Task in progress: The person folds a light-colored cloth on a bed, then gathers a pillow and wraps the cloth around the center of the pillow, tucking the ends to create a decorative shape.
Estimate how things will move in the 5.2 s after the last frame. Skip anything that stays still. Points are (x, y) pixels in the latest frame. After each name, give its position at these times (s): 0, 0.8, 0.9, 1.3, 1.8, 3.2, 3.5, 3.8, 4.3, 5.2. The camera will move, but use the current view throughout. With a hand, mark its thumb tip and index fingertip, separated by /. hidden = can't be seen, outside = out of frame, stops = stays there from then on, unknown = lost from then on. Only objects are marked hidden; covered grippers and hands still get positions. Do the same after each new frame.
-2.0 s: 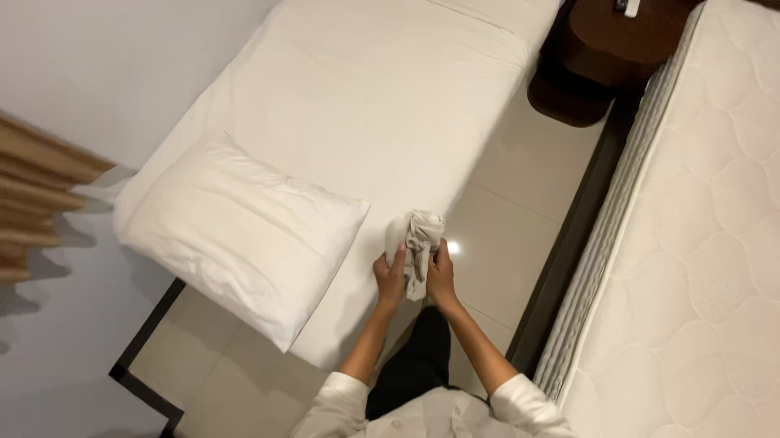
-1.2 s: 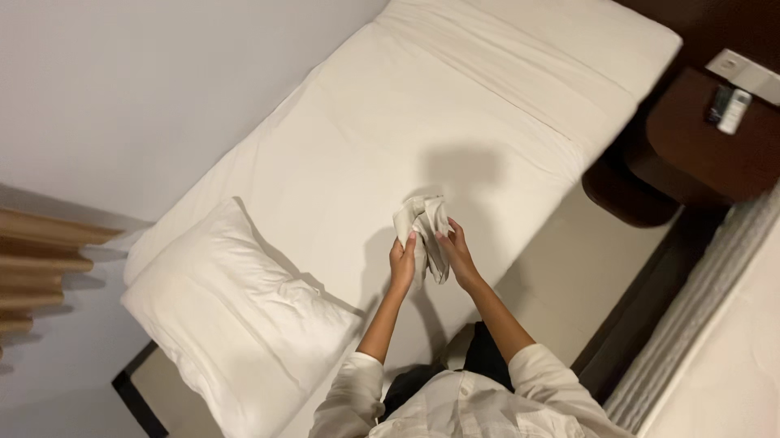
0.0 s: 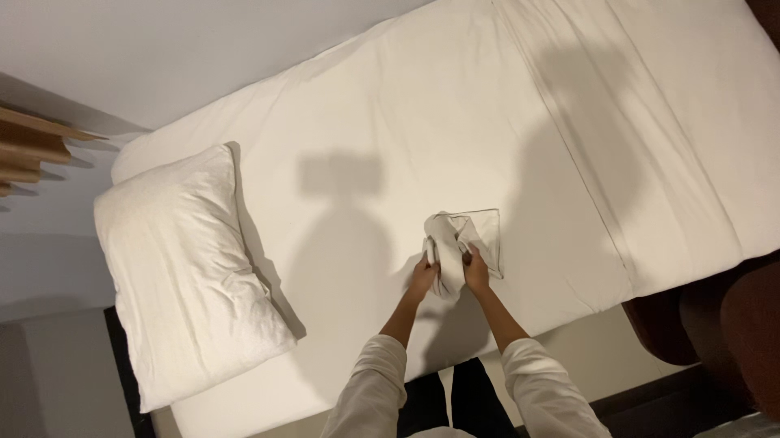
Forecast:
off-white cloth pillowcase: (453, 247) (443, 230) (437, 230) (436, 247) (430, 249) (423, 248) (429, 256) (430, 255) (430, 262) (436, 267)
left hand: (443, 260)/(427, 247) (431, 265)/(438, 260) (439, 272)/(445, 272) (410, 245)/(417, 253) (425, 261)/(418, 244) (426, 248)/(426, 251) (421, 257)/(417, 248) (426, 249)/(429, 243) (427, 248)/(432, 247) (428, 259)/(436, 257)
right hand: (457, 256)/(472, 238) (443, 253)/(453, 241) (441, 245)/(456, 237) (454, 254)/(447, 252) (436, 256)/(444, 241) (436, 260)/(434, 255) (446, 257)/(446, 255) (432, 267)/(435, 262) (430, 268)/(436, 276) (469, 258)/(464, 251)

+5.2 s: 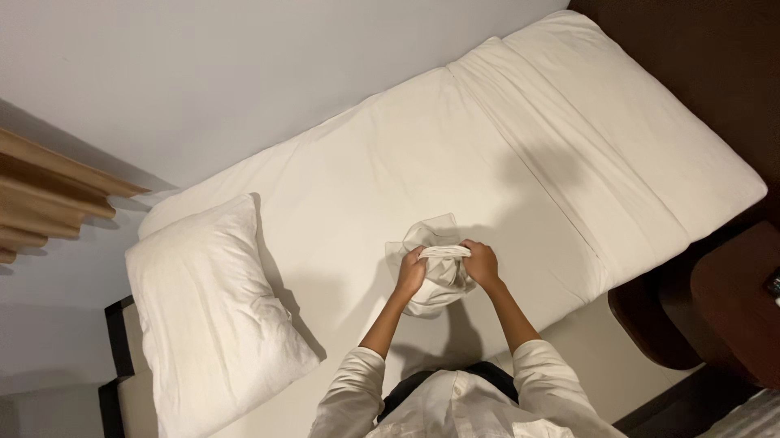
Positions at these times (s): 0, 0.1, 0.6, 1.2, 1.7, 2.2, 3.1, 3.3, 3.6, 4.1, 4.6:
left hand: (427, 256)/(434, 254) (435, 256)/(429, 252) (432, 251)/(435, 249) (432, 259)/(438, 257) (440, 260)/(444, 248) (438, 256)/(441, 256) (444, 267)/(439, 252) (433, 251)/(435, 240) (415, 242)/(417, 229) (435, 254)/(437, 242) (436, 250)/(439, 245)
right hand: (462, 255)/(456, 251) (463, 248)/(458, 243) (455, 256)/(451, 251) (447, 266)/(445, 253) (447, 259)/(446, 253) (457, 257)/(452, 247) (475, 246)/(473, 240) (472, 253)/(465, 245) (468, 257)/(470, 248) (463, 251)/(459, 246) (458, 258)/(458, 232)

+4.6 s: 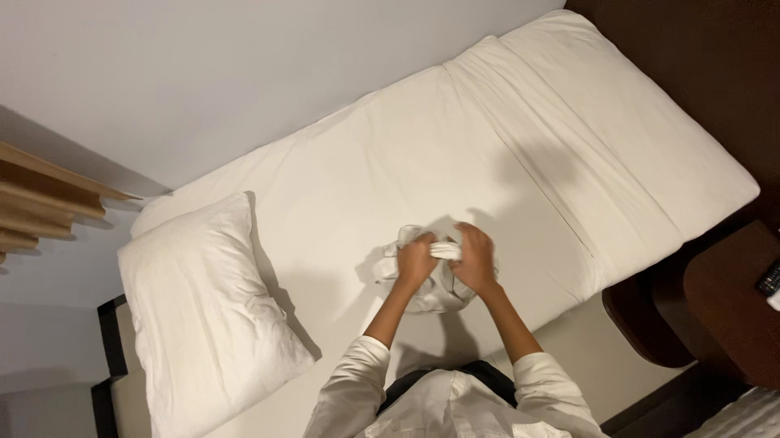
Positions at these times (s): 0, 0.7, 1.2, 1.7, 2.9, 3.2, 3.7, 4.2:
left hand: (432, 250)/(435, 244) (425, 252)/(428, 237) (411, 259)/(405, 243) (416, 250)/(417, 236) (436, 256)/(434, 251) (432, 249)/(438, 238) (431, 254)/(437, 242) (436, 259)/(434, 246)
right hand: (454, 257)/(454, 231) (442, 267)/(442, 232) (462, 258)/(457, 253) (457, 243)/(467, 247) (464, 254)/(462, 242) (464, 256)/(460, 252) (467, 254)/(466, 251) (483, 250)/(481, 238)

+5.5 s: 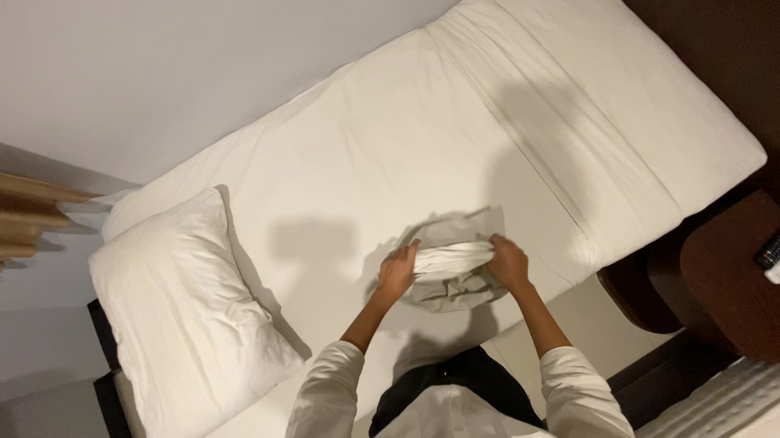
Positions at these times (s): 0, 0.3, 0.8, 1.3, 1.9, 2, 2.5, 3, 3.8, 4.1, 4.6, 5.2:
off-white cloth pillowcase: (451, 263) (441, 240) (439, 197) (431, 174) (430, 184) (431, 184) (430, 190) (432, 184) (443, 180) (436, 183) stops
left hand: (411, 264)/(413, 237) (400, 225)/(398, 200) (416, 207)/(406, 179) (410, 178)/(394, 156) (399, 184)/(396, 170) (405, 186)/(394, 177) (395, 209)/(395, 184) (432, 177)/(434, 171) (451, 160)/(452, 154) (448, 176)/(450, 169) (409, 273)/(410, 265) (265, 390)/(244, 374)
right hand: (483, 257)/(487, 245) (485, 230)/(484, 213) (470, 197)/(469, 175) (446, 173)/(448, 155) (423, 228)/(424, 228) (423, 221)/(422, 222) (414, 193)/(404, 176) (442, 181)/(449, 148) (469, 168)/(458, 156) (453, 183)/(449, 168) (443, 255)/(436, 248) (287, 343)/(302, 329)

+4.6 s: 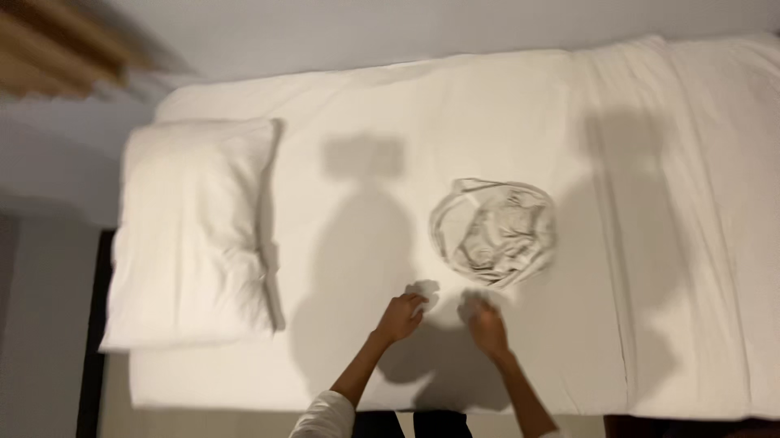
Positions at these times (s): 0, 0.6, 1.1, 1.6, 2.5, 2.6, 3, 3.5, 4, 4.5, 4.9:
white pillow: (193, 234) (193, 234) (196, 238) (241, 275) (259, 266) (258, 260) (257, 260) (260, 266) (261, 274) (347, 302) (454, 322)
left hand: (423, 308)/(428, 298) (230, 344)/(218, 318) (211, 348)/(191, 323) (235, 368)/(223, 340) (236, 224)/(236, 205) (237, 222)/(237, 203) (229, 225)/(190, 204) (242, 254)/(242, 244) (247, 254)/(247, 256) (343, 274)/(344, 275) (458, 285)/(454, 279)
right hand: (468, 306)/(464, 294) (271, 310)/(293, 299) (239, 317)/(257, 305) (307, 361)/(326, 341) (247, 225)/(250, 204) (247, 221)/(252, 201) (250, 210)/(293, 185) (218, 224)/(245, 222) (231, 230)/(244, 242) (351, 248)/(361, 263) (465, 264)/(476, 279)

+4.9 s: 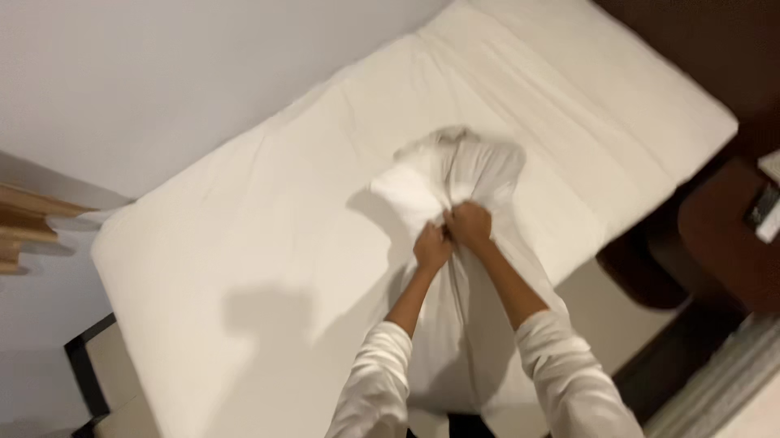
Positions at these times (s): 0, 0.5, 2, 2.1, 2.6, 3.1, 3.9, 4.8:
off-white cloth pillowcase: (448, 134) (448, 134) (456, 132) (454, 135) (457, 139) (453, 139) (463, 141) (452, 152)
white pillow: (466, 268) (477, 265) (496, 233) (496, 229) (500, 228) (502, 238) (512, 238) (499, 235)
left hand: (450, 235)/(444, 234) (444, 224)/(432, 212) (432, 167)/(429, 166) (435, 170)/(429, 166) (437, 166)/(430, 160) (439, 186)/(441, 168) (464, 190)/(470, 173) (426, 210)/(424, 193)
right hand: (445, 213)/(459, 221) (479, 202)/(496, 181) (467, 191)/(473, 194) (466, 189)/(472, 192) (461, 191)/(463, 190) (456, 188)/(459, 187) (457, 205)/(469, 191) (451, 219)/(455, 198)

